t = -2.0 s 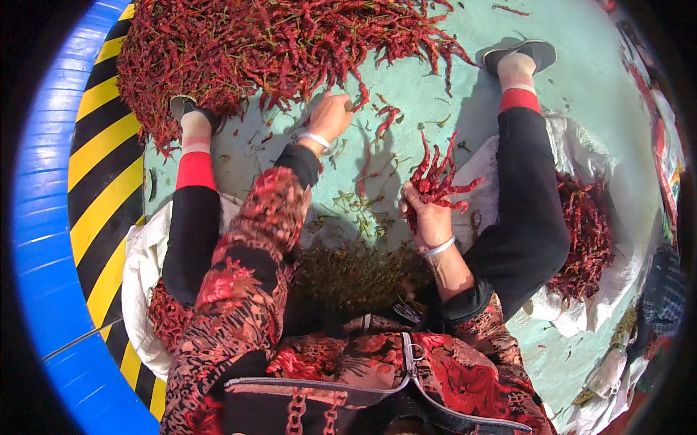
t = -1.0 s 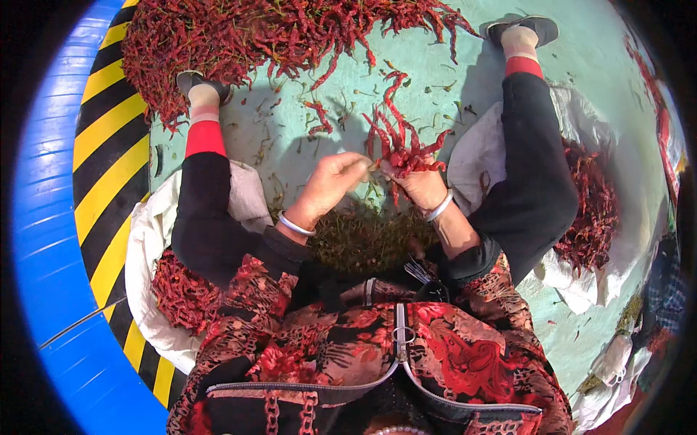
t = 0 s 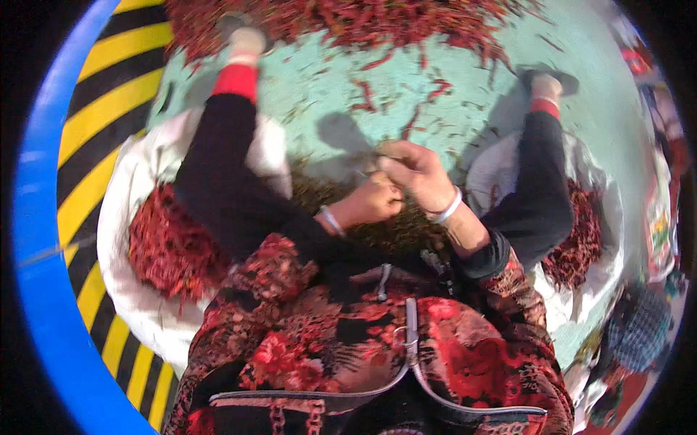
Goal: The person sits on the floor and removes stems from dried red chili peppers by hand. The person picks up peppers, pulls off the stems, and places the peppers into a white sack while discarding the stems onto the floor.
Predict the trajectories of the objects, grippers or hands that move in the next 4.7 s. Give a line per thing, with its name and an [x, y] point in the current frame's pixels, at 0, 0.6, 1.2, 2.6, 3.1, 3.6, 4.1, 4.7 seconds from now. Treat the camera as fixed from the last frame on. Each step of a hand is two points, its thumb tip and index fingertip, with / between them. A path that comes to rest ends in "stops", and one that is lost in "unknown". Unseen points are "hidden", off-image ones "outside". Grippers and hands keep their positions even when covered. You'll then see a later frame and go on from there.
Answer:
bunch of dried red chilies: hidden hidden hidden [456, 149] [444, 145] [446, 152] [476, 143] [421, 174]
long dried red chili: hidden hidden hidden hidden hidden [414, 65] [445, 110] [415, 215]
left hand: [405, 205]/[407, 200] [426, 70]/[417, 69] [427, 182]/[420, 186] [442, 217]/[444, 213] [390, 62]/[390, 56] [392, 72]/[393, 67] [421, 126]/[422, 136] [405, 167]/[415, 156]
right hand: [385, 163]/[379, 153] [447, 152]/[443, 153] [435, 157]/[430, 157] [450, 144]/[444, 153] [436, 151]/[434, 151] [440, 147]/[436, 151] [464, 134]/[460, 131] [413, 172]/[412, 168]

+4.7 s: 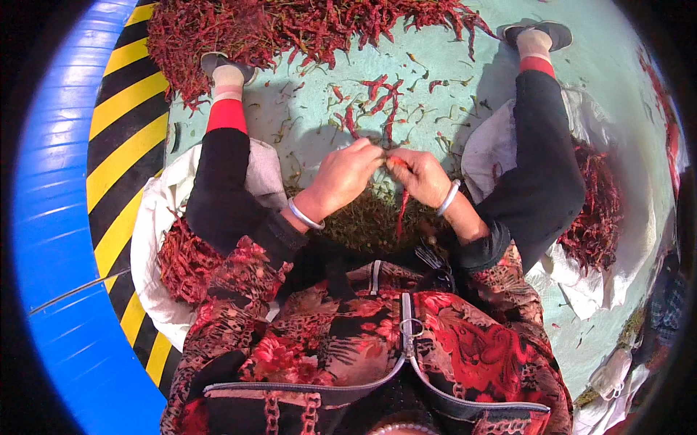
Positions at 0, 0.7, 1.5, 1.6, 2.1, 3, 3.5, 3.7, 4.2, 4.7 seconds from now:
bunch of dried red chilies: [400, 166] [451, 155] [434, 140] [446, 139] [437, 137] [425, 134] [419, 159] [453, 146] [430, 140] [439, 132]
dried red chili: [351, 120] [351, 120] [351, 120] [351, 120] [351, 120] [351, 120] [351, 120] [351, 120] [364, 102] hidden
left hand: [377, 164]/[383, 150] [368, 121]/[363, 111] [423, 244]/[438, 238] [400, 203]/[422, 181] [385, 81]/[383, 82] [367, 96]/[365, 89] [418, 255]/[423, 250] [338, 141]/[353, 131] [350, 116]/[353, 109] [415, 249]/[422, 245]
right hand: [391, 166]/[390, 162] [433, 143]/[443, 151] [420, 134]/[420, 140] [433, 134]/[432, 135] [419, 129]/[419, 135] [408, 131]/[404, 133] [403, 165]/[402, 165] [439, 143]/[437, 150] [413, 137]/[406, 141] [422, 137]/[422, 138]

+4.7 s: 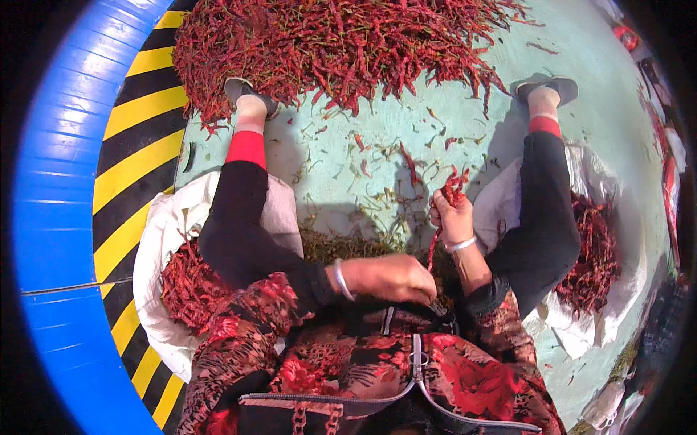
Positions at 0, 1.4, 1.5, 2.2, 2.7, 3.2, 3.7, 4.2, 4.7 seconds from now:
bunch of dried red chilies: [452, 191] [438, 194] [436, 195] [449, 192] [422, 203] [451, 191] [440, 188] [459, 185] [446, 195]
left hand: [423, 300]/[430, 297] [409, 209]/[403, 212] [407, 210]/[397, 216] [395, 150]/[384, 150] [410, 226]/[410, 225] [373, 183]/[380, 169] [409, 173]/[408, 165] [425, 239]/[433, 235] [404, 93]/[392, 91]
right hand: [435, 195]/[435, 195] [421, 195]/[419, 194] [418, 198]/[419, 193] [432, 194]/[429, 194] [406, 212]/[407, 200] [438, 192]/[435, 189] [424, 191]/[426, 189] [444, 186]/[441, 184] [425, 197]/[429, 201]

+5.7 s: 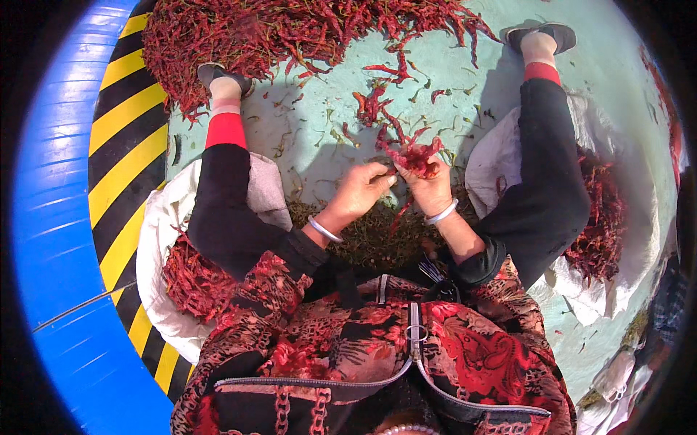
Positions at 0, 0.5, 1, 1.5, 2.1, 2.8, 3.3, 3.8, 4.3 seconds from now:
bunch of dried red chilies: [415, 159] [448, 146] [433, 144] [416, 167] [445, 140] [429, 147] [409, 184] [365, 209] [455, 139]
left hand: [393, 179]/[391, 175] [353, 157]/[368, 138] [363, 82]/[364, 76] [400, 192]/[398, 191] [384, 105]/[371, 105] [381, 158]/[379, 144] [376, 214]/[378, 207] [343, 171]/[343, 159] [367, 80]/[365, 74]
right hand: [398, 162]/[401, 155] [428, 149]/[426, 147] [412, 149]/[412, 150] [399, 176]/[399, 169] [423, 142]/[421, 141] [408, 154]/[406, 151] [396, 204]/[393, 193] [349, 229]/[348, 213] [431, 148]/[430, 145]

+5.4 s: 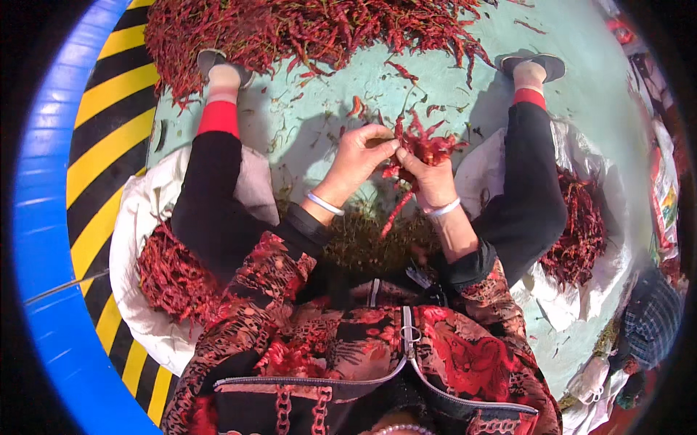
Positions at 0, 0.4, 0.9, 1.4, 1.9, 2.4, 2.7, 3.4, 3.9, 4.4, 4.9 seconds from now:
bunch of dried red chilies: [425, 147] [390, 184] [238, 190] hidden hidden hidden hidden hidden hidden hidden hidden
small bunch of dried red chilies: hidden hidden hidden [379, 144] [393, 131] [385, 148] [412, 153] [412, 196] [468, 217] [453, 192] [419, 187]
left hand: [392, 142]/[393, 136] [339, 193]/[342, 185] [335, 198]/[335, 196] [363, 194]/[358, 188] [360, 139]/[360, 139] [374, 163]/[376, 157] [383, 173]/[384, 180] [389, 209]/[387, 218] [336, 254]/[345, 251] [386, 176]/[381, 169] [390, 205]/[388, 203]
right hand: [405, 150]/[406, 139] [376, 205]/[373, 197] [215, 228]/[220, 220] [381, 153]/[387, 148] [391, 137]/[393, 137] [380, 163]/[377, 154] [391, 158]/[393, 155] [399, 196]/[404, 190] [463, 220]/[458, 223] [444, 190]/[430, 197] [400, 192]/[398, 196]

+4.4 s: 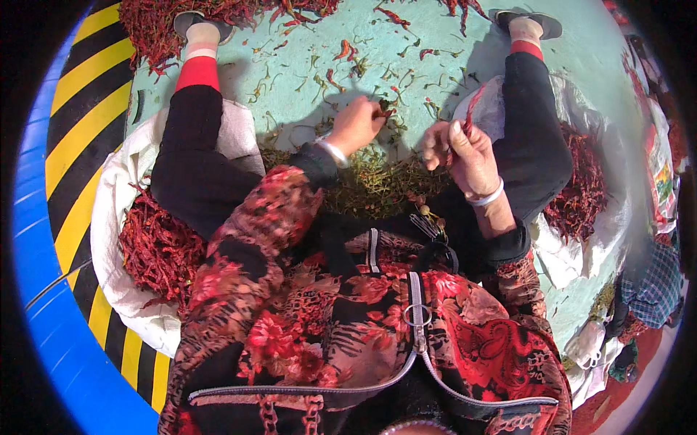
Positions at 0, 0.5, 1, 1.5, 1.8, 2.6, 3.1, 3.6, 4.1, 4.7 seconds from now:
small bunch of dried red chilies: [463, 128] [422, 126] [452, 114] [411, 85] [417, 119] [420, 104] [409, 109] [411, 107] [464, 113] [459, 104]
left hand: [383, 119]/[377, 112] [391, 145]/[388, 143] [356, 164]/[374, 152] [370, 126]/[372, 116] [386, 138]/[382, 141] [343, 82]/[336, 83] [355, 55]/[340, 56] [385, 114]/[380, 108] [400, 156]/[400, 153] [421, 91]/[417, 87]
right hand: [453, 125]/[438, 133] [401, 131]/[399, 136] [440, 110]/[435, 110] [392, 95]/[396, 97] [393, 128]/[395, 125] [399, 105]/[393, 113] [396, 112]/[390, 117] [400, 108]/[391, 113] [452, 104]/[446, 112] [444, 97]/[433, 97]

